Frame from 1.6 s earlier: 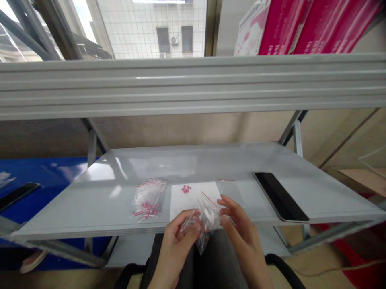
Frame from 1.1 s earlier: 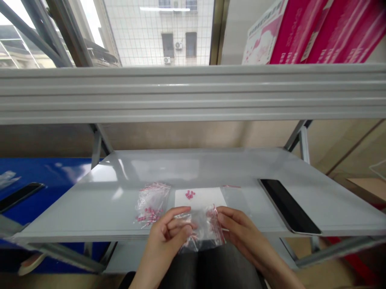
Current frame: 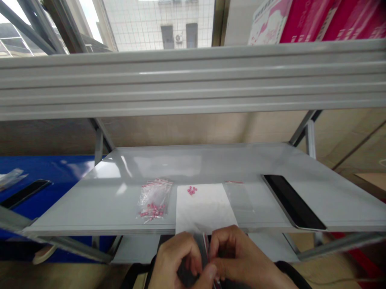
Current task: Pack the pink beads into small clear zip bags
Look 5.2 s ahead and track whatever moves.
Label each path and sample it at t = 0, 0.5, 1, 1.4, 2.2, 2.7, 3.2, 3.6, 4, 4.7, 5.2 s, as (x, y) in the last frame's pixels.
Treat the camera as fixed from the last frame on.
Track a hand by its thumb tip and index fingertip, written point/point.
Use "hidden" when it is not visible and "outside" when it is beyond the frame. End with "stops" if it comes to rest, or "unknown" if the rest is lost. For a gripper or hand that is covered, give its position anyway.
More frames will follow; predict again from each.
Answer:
small clear zip bag: (204, 254) (208, 258) (209, 267) (210, 262) (208, 255) (205, 251) (194, 230) (193, 227) stops
left hand: (208, 261)/(193, 278) (208, 259)/(204, 286) (203, 274)/(200, 287) (200, 277)/outside (218, 271)/(211, 229) (221, 270)/(210, 228) (201, 236)/(195, 219) (199, 232)/(193, 216) (196, 230)/(192, 215) stops
right hand: (205, 271)/(213, 266) (208, 285)/(217, 276) (219, 277)/(223, 283) (224, 279)/(230, 283) (221, 250)/(228, 257) (216, 244)/(227, 257) (205, 197)/(203, 199) (199, 189)/(196, 190) (197, 212)/(192, 214) (196, 187)/(191, 189) (194, 208)/(192, 210)

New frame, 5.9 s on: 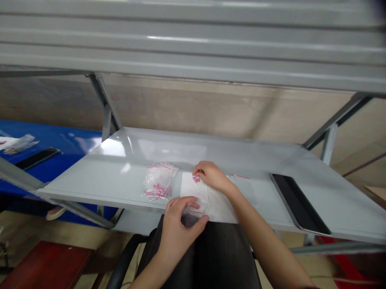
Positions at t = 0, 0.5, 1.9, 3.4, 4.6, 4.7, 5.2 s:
small clear zip bag: (193, 213) (194, 213) (194, 214) (192, 217) (202, 224) (203, 226) (202, 222)
left hand: (201, 215)/(198, 202) (201, 215)/(198, 201) (200, 214)/(198, 201) (202, 223)/(195, 202) (193, 212)/(193, 220) (194, 213)/(195, 222) (197, 215)/(196, 225)
right hand: (200, 174)/(193, 178) (194, 196)/(194, 194) (198, 189)/(195, 188) (206, 220)/(206, 221) (207, 217)/(208, 200) (203, 217)/(204, 200) (204, 217)/(204, 213)

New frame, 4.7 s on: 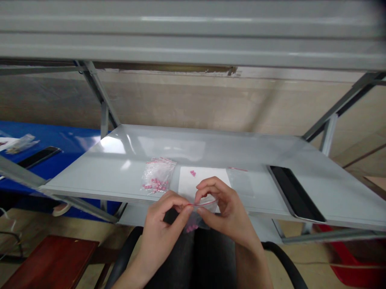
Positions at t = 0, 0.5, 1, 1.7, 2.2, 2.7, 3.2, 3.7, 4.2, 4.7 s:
small clear zip bag: (199, 216) (199, 212) (197, 210) (160, 192) (153, 175) (157, 175) stops
small clear zip bag: (243, 182) (243, 182) (243, 182) (243, 182) (243, 182) (243, 182) (243, 184) (229, 181) (189, 204) (187, 219)
left hand: (190, 204)/(190, 212) (192, 205)/(191, 214) (188, 204)/(188, 212) (146, 186)/(149, 190) (146, 161)/(147, 165) (147, 155)/(146, 155) (252, 199)/(249, 199) (218, 194)/(232, 196) (169, 206)/(170, 207) (186, 212)/(183, 231)
right hand: (198, 207)/(198, 190) (199, 207)/(198, 203) (197, 203)/(199, 198) (162, 180)/(171, 177) (161, 159)/(161, 157) (223, 158)/(218, 156) (245, 174)/(238, 169) (244, 176)/(242, 176) (194, 209)/(199, 210) (183, 231)/(190, 227)

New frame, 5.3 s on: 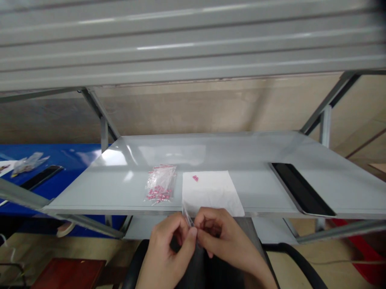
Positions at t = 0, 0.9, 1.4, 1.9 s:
small clear zip bag: (189, 221) (193, 228) (188, 210) (189, 205)
left hand: (191, 224)/(187, 244) (199, 238)/(194, 207) (194, 211)/(188, 200) (196, 208)/(190, 200)
right hand: (192, 235)/(198, 238) (201, 228)/(212, 239) (201, 178)/(203, 181) (198, 183)/(198, 185)

